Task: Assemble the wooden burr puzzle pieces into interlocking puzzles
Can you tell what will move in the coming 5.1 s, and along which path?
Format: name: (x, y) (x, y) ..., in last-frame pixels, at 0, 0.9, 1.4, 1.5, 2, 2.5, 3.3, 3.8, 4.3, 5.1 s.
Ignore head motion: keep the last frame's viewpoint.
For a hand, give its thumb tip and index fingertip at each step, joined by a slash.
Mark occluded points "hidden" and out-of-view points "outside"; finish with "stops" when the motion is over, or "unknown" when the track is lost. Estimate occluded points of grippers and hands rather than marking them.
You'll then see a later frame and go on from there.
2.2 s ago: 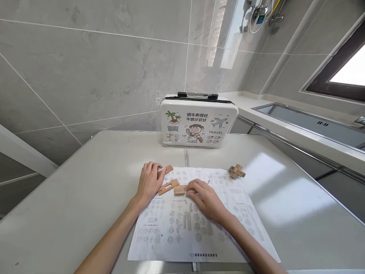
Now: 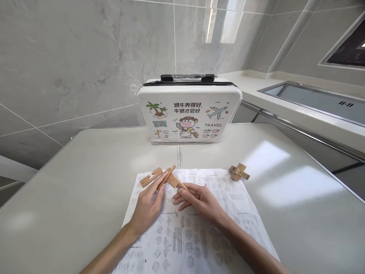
flat wooden piece with closed slot: (167, 177) (169, 180) (170, 182) (170, 181) (171, 182) (172, 181) (175, 183) (178, 187) (178, 188) (187, 176)
flat notched wooden piece: (177, 184) (178, 187) (178, 189) (179, 189) (179, 189) (180, 188) (182, 190) (180, 188) (179, 190) (188, 180)
left hand: (165, 187)/(168, 171) (167, 188)/(172, 175) (168, 188)/(174, 176) (169, 189)/(174, 175) (169, 189)/(174, 176) (170, 189)/(175, 175) (172, 190)/(178, 176) (176, 193)/(182, 180) (174, 197)/(180, 183) (157, 180)/(146, 180)
right hand: (182, 191)/(174, 190) (181, 194)/(173, 195) (181, 194)/(174, 201) (181, 194)/(175, 200) (180, 194)/(175, 201) (179, 193)/(178, 202) (180, 193)/(180, 205) (179, 194)/(178, 203) (177, 197)/(177, 206) (191, 181)/(186, 187)

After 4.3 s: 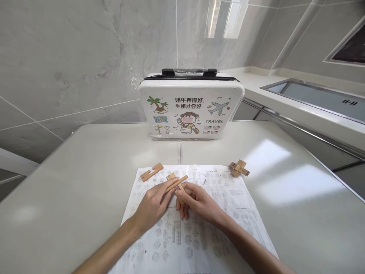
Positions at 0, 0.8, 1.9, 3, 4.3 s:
flat wooden piece with closed slot: (177, 183) (187, 171) (181, 178) (178, 186) (173, 191)
flat notched wooden piece: (179, 184) (188, 175) (183, 185) (177, 190) (176, 192)
flat notched wooden piece: (152, 172) (152, 171) (169, 183) (172, 189) (179, 189)
left hand: (173, 191)/(180, 177) (157, 175)/(146, 175) (166, 184)/(176, 182) (166, 184)/(173, 175) (172, 188)/(170, 193)
right hand: (177, 191)/(177, 200) (191, 175)/(186, 182) (185, 181)/(184, 193) (181, 193)/(184, 204) (181, 203)/(180, 215)

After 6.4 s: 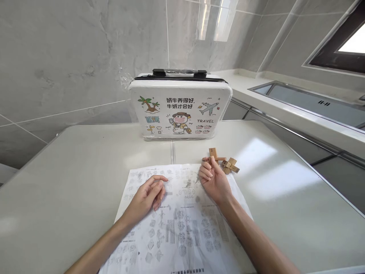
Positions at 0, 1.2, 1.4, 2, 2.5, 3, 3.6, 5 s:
small wooden burr puzzle blocks: (230, 166) (230, 166) (230, 166) (230, 166) (230, 166) (228, 167) (187, 207) (178, 213)
left hand: (164, 183)/(167, 184) (166, 183)/(170, 188) (166, 183)/(170, 188) (166, 184)/(170, 188) (165, 186)/(169, 190) (166, 190)/(170, 193) (169, 206)/(183, 199) (182, 232)/(179, 203)
right hand: (211, 157)/(211, 160) (190, 169)/(193, 175) (191, 169)/(194, 175) (194, 165)/(193, 174) (221, 175)/(224, 186) (229, 168)/(233, 176) (195, 206)/(198, 220) (186, 220)/(184, 210)

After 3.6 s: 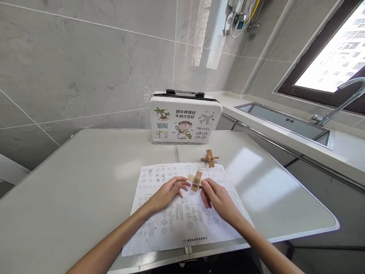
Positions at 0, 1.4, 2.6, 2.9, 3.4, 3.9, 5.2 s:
small wooden burr puzzle blocks: (196, 182) (187, 192) (188, 189) (190, 187) (183, 184) (182, 188) (157, 168)
left hand: (182, 182)/(190, 183) (191, 205)/(187, 186) (187, 200)/(184, 183) (188, 198)/(187, 190) (176, 180)/(173, 182) (175, 190)/(171, 193) (164, 172)/(157, 160)
right hand: (202, 180)/(203, 194) (193, 198)/(190, 193) (197, 195)/(195, 191) (198, 193)/(196, 189) (196, 193)/(195, 193) (195, 194)/(198, 198) (194, 198)/(190, 198)

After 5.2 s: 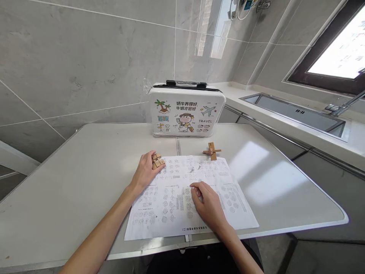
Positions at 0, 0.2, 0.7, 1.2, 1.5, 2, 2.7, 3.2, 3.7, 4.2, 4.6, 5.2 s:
flat wooden piece with closed slot: (212, 151) (212, 151) (212, 151) (212, 151) (212, 151) (213, 149) (181, 166) (179, 163) (178, 165) (180, 164) (180, 163) (177, 166)
flat notched wooden piece: (211, 152) (211, 152) (211, 152) (211, 152) (211, 152) (211, 149) (182, 170) (178, 166) stops
flat notched wooden piece: (212, 151) (212, 151) (212, 151) (212, 151) (212, 151) (212, 147) (181, 172) (179, 167) stops
left hand: (164, 165)/(157, 153) (162, 163)/(155, 152) (163, 163)/(159, 152) (177, 177)/(181, 173) (178, 179)/(183, 175) (178, 179)/(184, 176) (186, 182)/(179, 158) (185, 179)/(175, 158) (185, 182)/(176, 159) stops
right hand: (194, 189)/(190, 189) (194, 189)/(190, 189) (194, 189)/(190, 191) (193, 189)/(190, 192) (201, 165)/(200, 169) (209, 146)/(208, 149) (184, 174)/(186, 183) (187, 163)/(183, 165) (184, 165)/(182, 168) (186, 162)/(185, 167) (186, 162)/(185, 167) (187, 163)/(183, 162)

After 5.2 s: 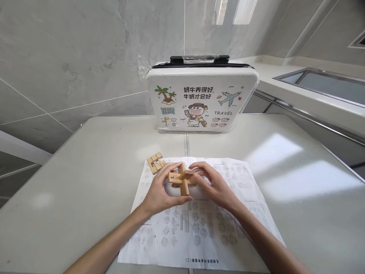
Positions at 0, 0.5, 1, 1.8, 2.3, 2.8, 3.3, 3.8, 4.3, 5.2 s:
flat wooden piece with closed slot: (180, 179) (183, 183) (185, 183) (194, 172) (191, 180) (196, 205) (212, 187) (219, 165) (205, 172) (199, 188)
flat notched wooden piece: (182, 179) (181, 184) (184, 182) (188, 172) (183, 182) (191, 203) (197, 190) (180, 183) (167, 184) (146, 184)
flat notched wooden piece: (184, 181) (184, 186) (171, 175) (140, 167) (145, 169) stops
left hand: (193, 199)/(183, 165) (194, 202)/(187, 171) (181, 187)/(173, 158) (149, 174)/(135, 154) (158, 182)/(152, 167) (178, 192)/(169, 211) (185, 185)/(178, 204) (167, 182)/(162, 200) unknown
right hand: (194, 174)/(190, 170) (190, 181)/(189, 181) (192, 179)/(190, 180) (199, 166)/(199, 169) (196, 174)/(195, 176) (203, 199)/(184, 193) (207, 181)/(195, 174) (215, 162)/(207, 160) (201, 166)/(199, 161) (192, 182)/(190, 174)

